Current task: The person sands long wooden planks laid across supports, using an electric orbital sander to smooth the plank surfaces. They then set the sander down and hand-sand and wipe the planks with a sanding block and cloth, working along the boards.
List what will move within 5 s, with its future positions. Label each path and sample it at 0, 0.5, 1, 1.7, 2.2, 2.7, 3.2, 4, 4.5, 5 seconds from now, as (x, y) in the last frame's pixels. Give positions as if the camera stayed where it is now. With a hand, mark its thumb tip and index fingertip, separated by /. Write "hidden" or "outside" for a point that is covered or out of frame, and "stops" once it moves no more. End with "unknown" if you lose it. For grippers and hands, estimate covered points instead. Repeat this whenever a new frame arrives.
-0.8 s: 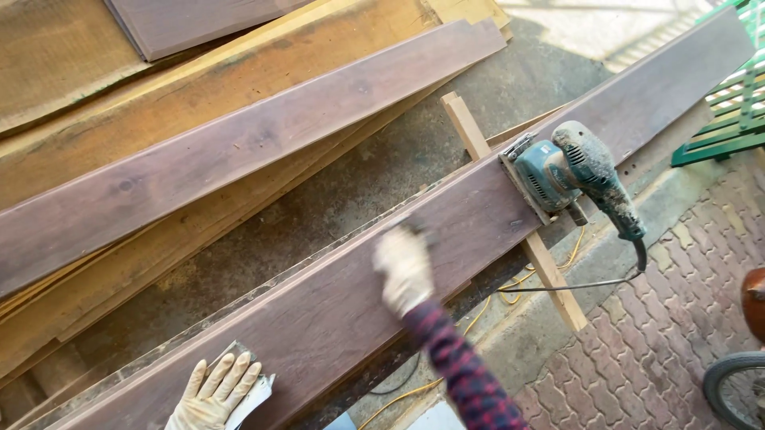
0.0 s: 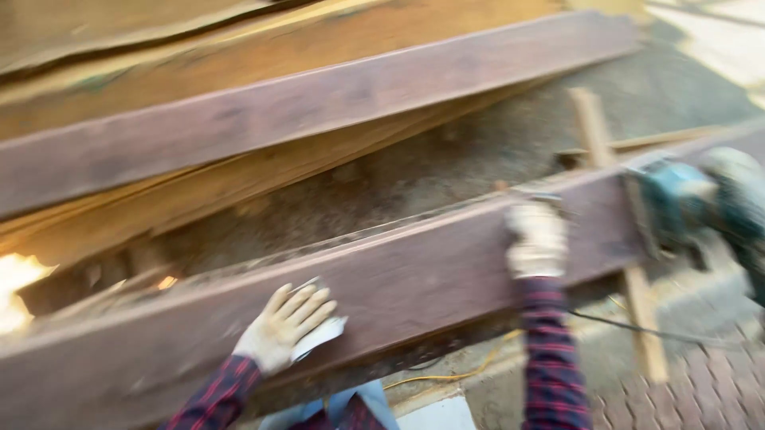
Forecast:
folded grey-white sandpaper sheet: (314, 320) (279, 321) (53, 374) (179, 342) (276, 285) (375, 283) (180, 343) (78, 342) (4, 336) outside
dark round sanding pad: (538, 205) (399, 272) (158, 367) (329, 291) (386, 284) (512, 237) (377, 267) hidden hidden (283, 254)
left hand: (310, 334)/(335, 303) (284, 330)/(288, 308) (91, 371)/(48, 352) (187, 362)/(192, 331) (298, 302)/(278, 271) (385, 296)/(395, 269) (206, 340)/(169, 330) (87, 358)/(29, 358) (20, 343)/outside outside
right hand: (519, 226)/(510, 223) (419, 284)/(404, 268) (201, 376)/(154, 374) (321, 319)/(309, 302) (388, 318)/(369, 300) (499, 250)/(491, 235) (393, 284)/(361, 284) unknown

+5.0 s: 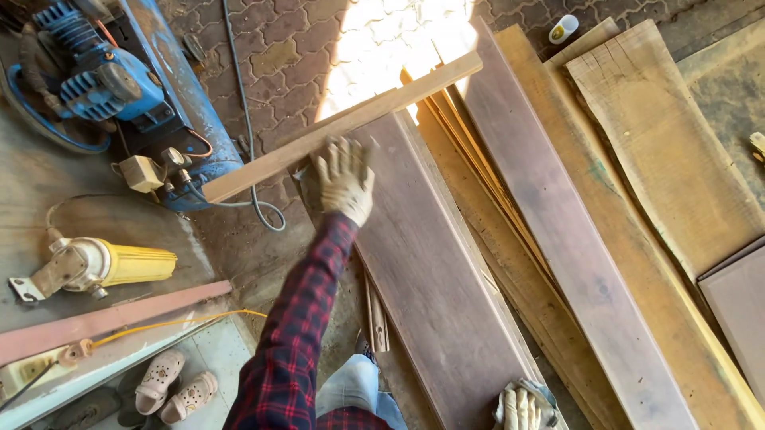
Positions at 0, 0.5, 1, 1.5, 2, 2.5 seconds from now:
folded grey-white sandpaper sheet: (349, 155) (402, 241) outside outside outside outside
dark round sanding pad: (528, 400) (508, 398) outside outside outside outside
left hand: (378, 178)/(365, 148) (414, 266)/(410, 231) outside outside outside outside
right hand: (505, 394)/(512, 388) (490, 421)/(491, 392) outside outside outside outside

